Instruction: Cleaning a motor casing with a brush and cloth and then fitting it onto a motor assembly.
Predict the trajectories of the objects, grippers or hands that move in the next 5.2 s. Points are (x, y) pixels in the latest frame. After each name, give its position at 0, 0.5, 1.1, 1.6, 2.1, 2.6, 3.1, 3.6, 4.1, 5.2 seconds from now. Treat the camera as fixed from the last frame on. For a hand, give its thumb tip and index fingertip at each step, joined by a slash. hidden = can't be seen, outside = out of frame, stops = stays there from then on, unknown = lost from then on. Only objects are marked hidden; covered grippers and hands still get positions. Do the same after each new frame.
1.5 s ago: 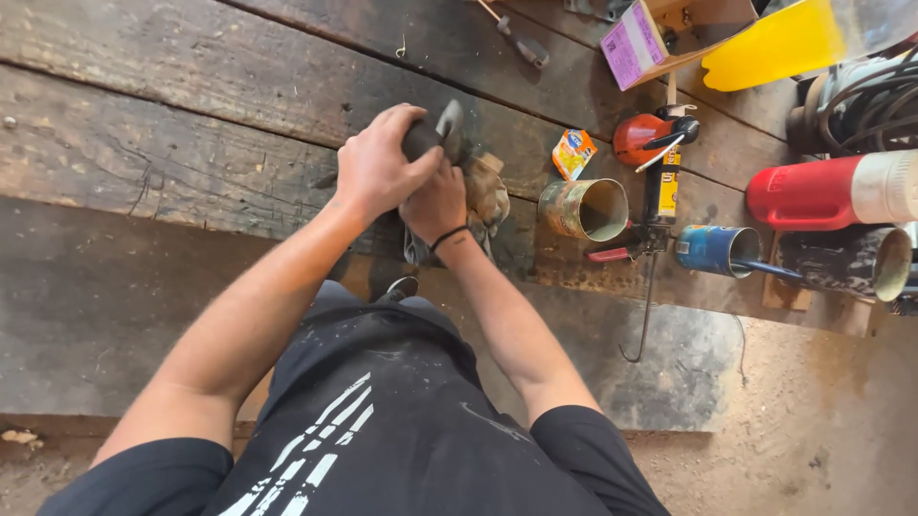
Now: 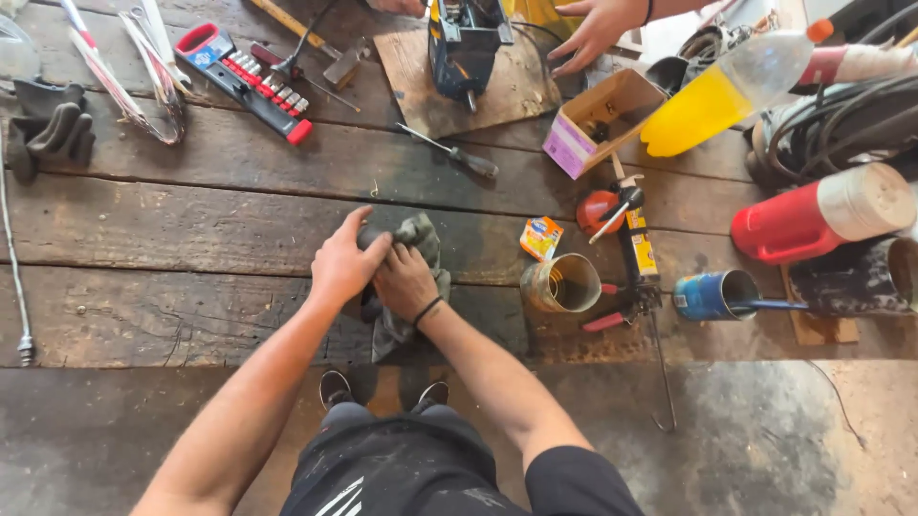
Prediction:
black round vented motor cover: (373, 244) (391, 249) (386, 253) (382, 265) (384, 260) (377, 255) (376, 257) (378, 254) (396, 263) (389, 264)
dirty grey rag: (409, 280) (375, 339) (375, 313) (371, 328) (378, 355) (372, 338) (388, 332) (393, 332) (376, 343) (371, 344)
left hand: (387, 237)/(369, 210) (416, 255)/(407, 225) (402, 253)/(394, 229) (400, 269)/(389, 239) (401, 258)/(392, 232) (390, 251)/(381, 229) (387, 245)/(377, 225) (393, 245)/(382, 228) (419, 259)/(408, 237) (415, 261)/(404, 238)
right hand: (372, 267)/(371, 252) (380, 336)/(383, 327) (366, 278)/(362, 254) (389, 264)/(383, 255) (369, 322)/(373, 315) (368, 283)/(365, 251) (370, 302)/(366, 278) (360, 284)/(370, 286) (362, 328)/(354, 312) (382, 288)/(380, 267)

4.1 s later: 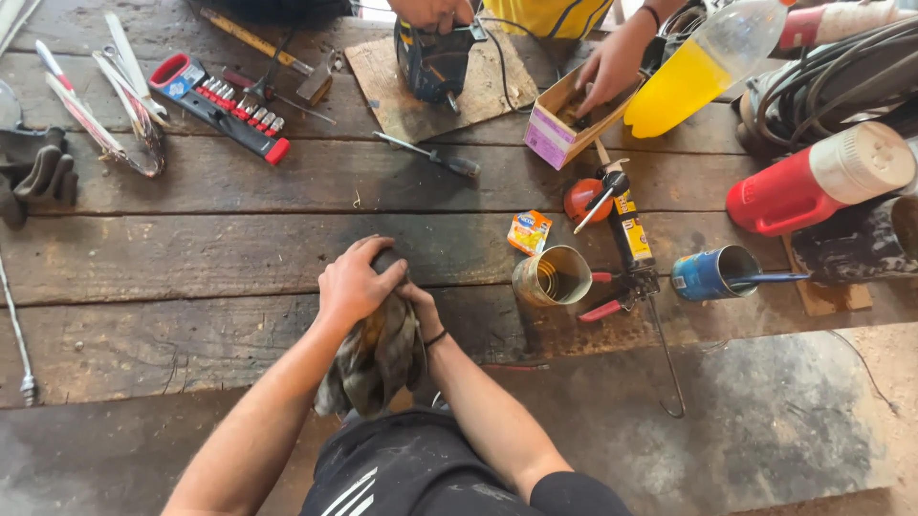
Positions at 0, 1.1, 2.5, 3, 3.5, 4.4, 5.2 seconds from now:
black round vented motor cover: (383, 269) (376, 272) (309, 286) (291, 290) stops
dirty grey rag: (373, 351) (364, 352) (491, 271) (430, 306) (452, 284) (452, 289) (410, 323)
left hand: (404, 263)/(392, 242) (399, 266)/(388, 244) (275, 264)/(266, 251) (415, 330)/(397, 291) (431, 314)/(431, 276) (429, 329)/(436, 266) (386, 309)/(402, 280)
right hand: (357, 338)/(349, 322) (369, 296)/(366, 276) (544, 254)/(534, 239) (466, 290)/(455, 273) (456, 297)/(488, 274) (448, 301)/(493, 286) (386, 340)/(429, 300)

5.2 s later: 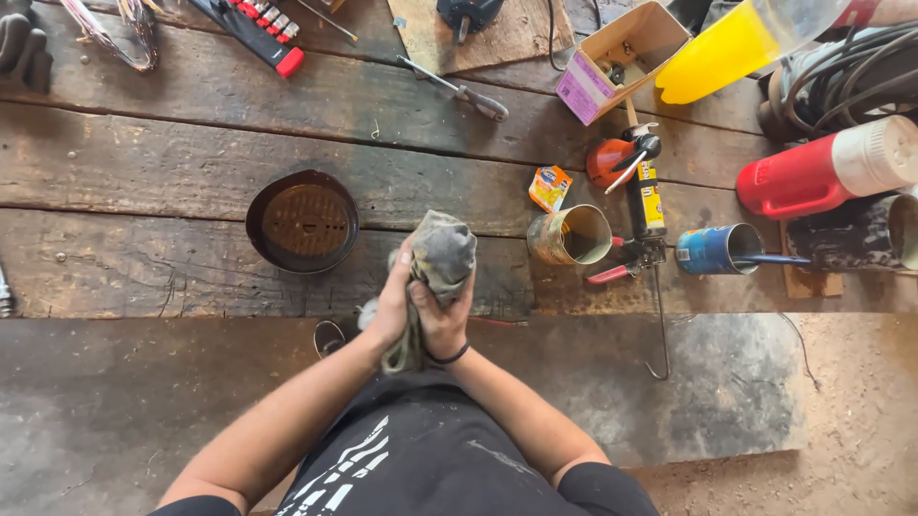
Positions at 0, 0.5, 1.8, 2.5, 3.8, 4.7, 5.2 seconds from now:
black round vented motor cover: (303, 221) (303, 221) (303, 221) (303, 221) (303, 221) (301, 222) (347, 233)
dirty grey rag: (435, 269) (464, 240) (430, 289) (439, 261) (370, 269) (342, 193) (375, 235)
left hand: (416, 252)/(429, 224) (389, 299)/(427, 258) (448, 292)/(413, 220) (465, 281)/(434, 215) (331, 217)/(344, 250) (283, 282)/(250, 189) (328, 291)/(329, 204)
right hand: (407, 284)/(454, 247) (484, 237)/(509, 217) (453, 266)/(433, 250) (461, 247)/(461, 228) (355, 329)/(409, 241) (327, 234)/(335, 192) (341, 268)/(363, 237)

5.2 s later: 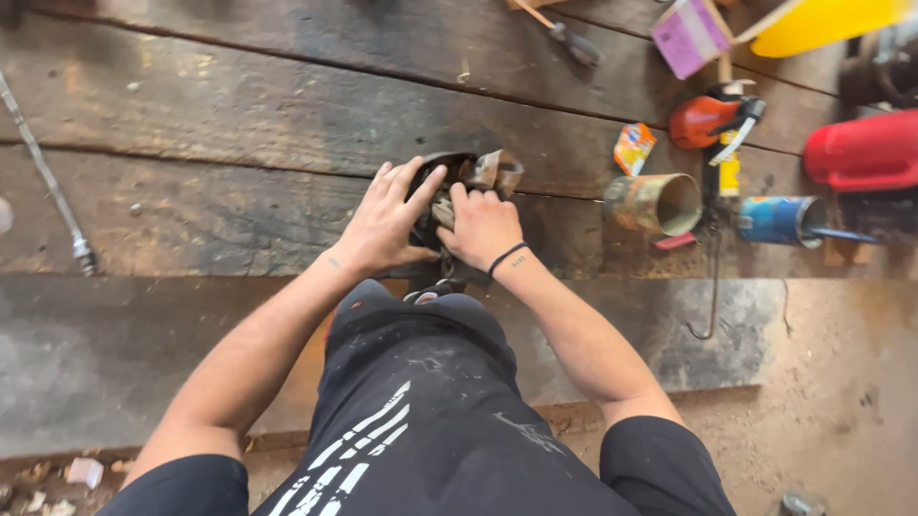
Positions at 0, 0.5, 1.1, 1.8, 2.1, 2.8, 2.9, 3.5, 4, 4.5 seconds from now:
black round vented motor cover: (439, 193) (471, 197) (450, 210) (420, 157) (420, 157) (404, 155) (404, 154) (423, 156) (444, 186) (395, 160)
dirty grey rag: (470, 198) (451, 244) (548, 160) (561, 159) (548, 176) (553, 171) stops
left hand: (430, 259)/(443, 169) (432, 251)/(447, 170) (497, 264)/(436, 213) (459, 236)/(402, 162) (414, 174)/(373, 124) (418, 100)/(428, 68) (430, 99)/(428, 64) (429, 139)/(423, 80) (429, 176)/(437, 109) (383, 146)/(385, 77)
right hand: (438, 232)/(461, 201) (452, 191)/(441, 183) (583, 200)/(580, 178) (539, 188)/(541, 158) (531, 228)/(527, 216) (412, 161)/(438, 182) (414, 166)/(435, 185) (433, 177)/(444, 190) (461, 163)/(467, 181) (444, 159)/(472, 195)

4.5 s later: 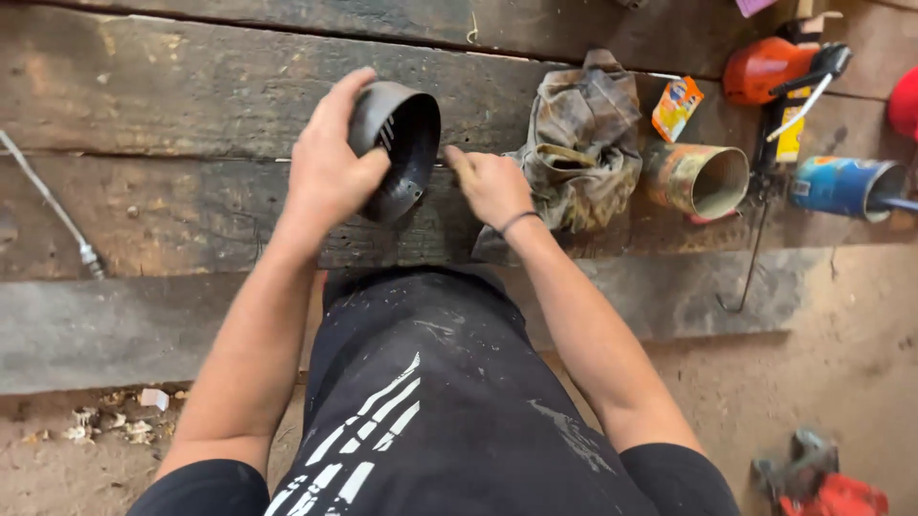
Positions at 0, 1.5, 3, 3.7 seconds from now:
black round vented motor cover: (394, 151) (293, 353) outside outside
left hand: (373, 156)/(371, 73) (254, 500)/(203, 403) outside unknown
right hand: (449, 147)/(481, 185) (359, 409)/(224, 328) outside outside

